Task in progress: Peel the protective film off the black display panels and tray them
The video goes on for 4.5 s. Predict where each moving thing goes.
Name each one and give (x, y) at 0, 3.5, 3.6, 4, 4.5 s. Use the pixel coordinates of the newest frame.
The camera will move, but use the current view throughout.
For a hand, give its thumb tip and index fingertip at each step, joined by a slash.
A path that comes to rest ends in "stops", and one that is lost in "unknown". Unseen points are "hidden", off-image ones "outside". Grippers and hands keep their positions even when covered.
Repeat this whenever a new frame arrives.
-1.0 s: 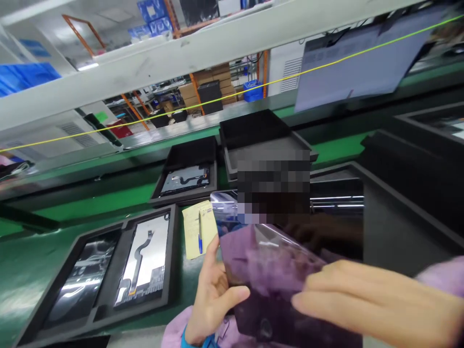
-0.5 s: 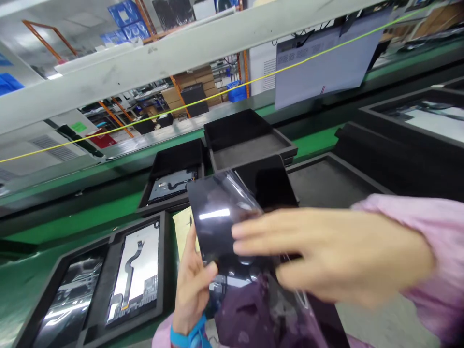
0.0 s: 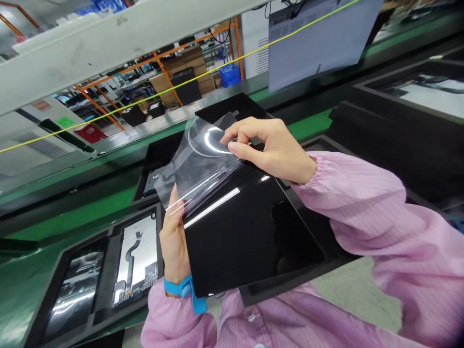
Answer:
black display panel: (243, 217) (65, 204) stops
black foam tray: (102, 276) (94, 200) (93, 197) (91, 200) (84, 201)
blue ballpoint pen: (189, 224) (189, 224) (189, 224) (190, 214) (191, 211)
left hand: (184, 203)/(179, 188) (117, 209)/(111, 208) (119, 206)/(114, 205) (120, 204)/(113, 203) (112, 208)/(107, 207)

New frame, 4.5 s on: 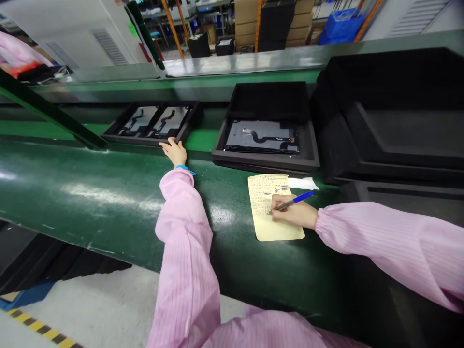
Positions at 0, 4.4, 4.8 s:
blue ballpoint pen: (292, 202) (278, 212) (278, 212)

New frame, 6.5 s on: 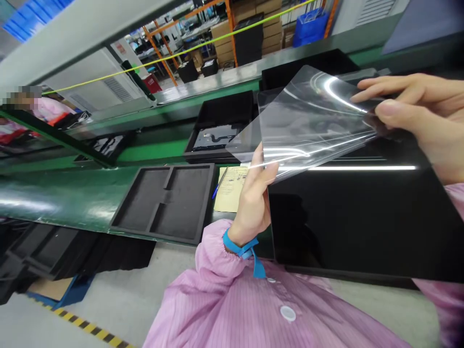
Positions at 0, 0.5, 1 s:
black display panel: (355, 193) (347, 196) (165, 132)
clear protective film: (308, 126) (298, 127) (170, 137)
left hand: (274, 160)/(269, 134) (268, 160)/(263, 139) (159, 167)/(151, 158)
right hand: (372, 101)/(390, 129) (362, 102)/(374, 128) (309, 201)/(300, 197)

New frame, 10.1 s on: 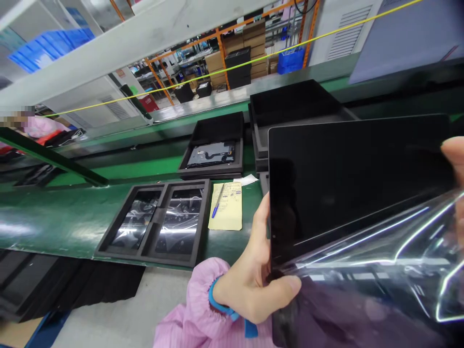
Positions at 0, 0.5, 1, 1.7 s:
black display panel: hidden (331, 233) (291, 240) (283, 211)
clear protective film: hidden hidden (270, 246) (246, 151)

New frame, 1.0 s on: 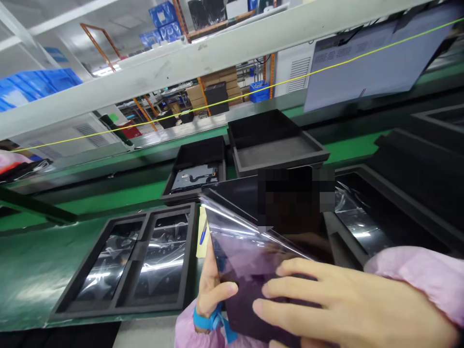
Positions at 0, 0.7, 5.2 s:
black display panel: (272, 256) (264, 232) (162, 252)
black display panel: (370, 217) hidden (325, 216)
clear protective film: (254, 266) (222, 178) hidden
left hand: (235, 283)/(217, 231) (205, 212)/(204, 194) (267, 261)/(238, 209)
right hand: (292, 341)/(280, 339) (261, 166)/(276, 173) unknown

